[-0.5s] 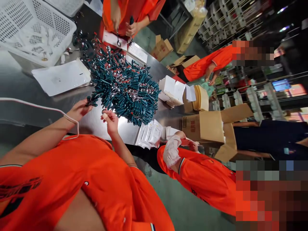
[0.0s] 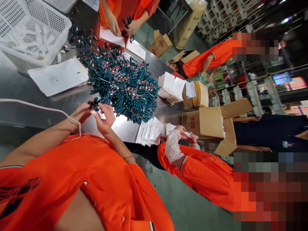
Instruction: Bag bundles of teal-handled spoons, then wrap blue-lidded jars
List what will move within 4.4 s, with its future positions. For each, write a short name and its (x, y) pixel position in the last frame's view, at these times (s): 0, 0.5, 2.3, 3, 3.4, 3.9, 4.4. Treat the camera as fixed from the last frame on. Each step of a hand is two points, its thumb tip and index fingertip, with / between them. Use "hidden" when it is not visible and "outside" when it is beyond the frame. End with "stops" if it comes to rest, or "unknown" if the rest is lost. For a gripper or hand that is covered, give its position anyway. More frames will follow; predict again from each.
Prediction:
bundle of teal-handled spoons: (94, 105) (88, 107) (88, 122) (90, 125) (90, 125) (90, 126) (93, 122)
left hand: (99, 109)/(96, 108) (83, 93)/(81, 93) (86, 104)/(87, 103) (93, 103)/(93, 104) (84, 97)/(92, 108) (93, 104)/(89, 108) (95, 96)/(91, 102)
right hand: (90, 110)/(94, 105) (92, 116)/(95, 114) (107, 113)/(108, 112) (110, 114)/(109, 113) (97, 127)/(97, 125) (88, 128)/(91, 123) unknown

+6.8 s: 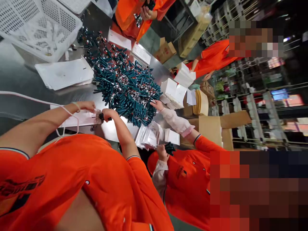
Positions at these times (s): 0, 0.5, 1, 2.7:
white packaging pouch: (75, 117) (96, 113) (99, 108) (96, 114)
left hand: (102, 111)/(95, 109) (104, 104)/(100, 103) (95, 104)/(89, 101) (93, 103)/(92, 101)

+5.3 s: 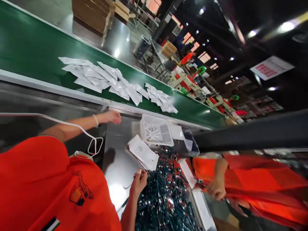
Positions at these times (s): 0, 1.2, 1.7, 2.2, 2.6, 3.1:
white adhesive backing strip: (139, 172) (114, 161) hidden hidden hidden hidden
left hand: (126, 121)/(119, 119) (116, 162)/(112, 157) (148, 145)/(145, 144) (144, 159)/(147, 154) (121, 172)/(122, 173) (125, 186)/(126, 182)
right hand: (140, 169)/(138, 171) (128, 164)/(127, 165) (125, 202)/(122, 205) (109, 207)/(110, 209) (130, 203)/(131, 204) (128, 197)/(127, 197)

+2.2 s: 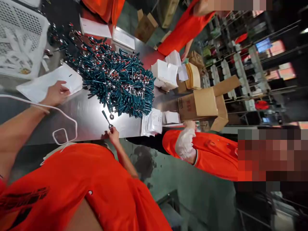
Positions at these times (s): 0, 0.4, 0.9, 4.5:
bundle of teal-handled spoons: hidden (106, 117) (107, 118) (91, 123)
left hand: (70, 91)/(64, 84) (84, 121)/(85, 120) (95, 118)/(93, 116) (87, 100)/(90, 107)
right hand: (108, 131)/(108, 130) (110, 111)/(111, 110) (106, 112)/(106, 114) (96, 134)/(96, 126)

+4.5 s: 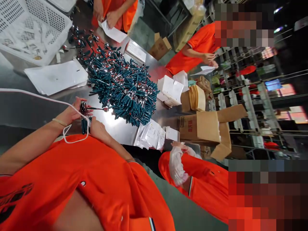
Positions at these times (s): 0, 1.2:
bundle of teal-handled spoons: (85, 117) (72, 120)
left hand: (87, 94)/(87, 102) (70, 103)/(68, 100)
right hand: (87, 130)/(89, 122) (111, 101)/(110, 105)

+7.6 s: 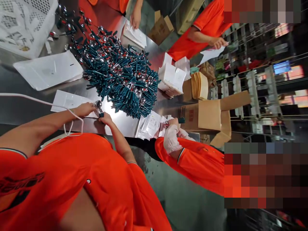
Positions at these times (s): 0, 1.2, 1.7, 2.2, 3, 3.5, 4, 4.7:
white packaging pouch: (71, 103) (75, 124) (86, 117) (97, 108) (93, 110) (98, 107) (98, 108) (95, 109)

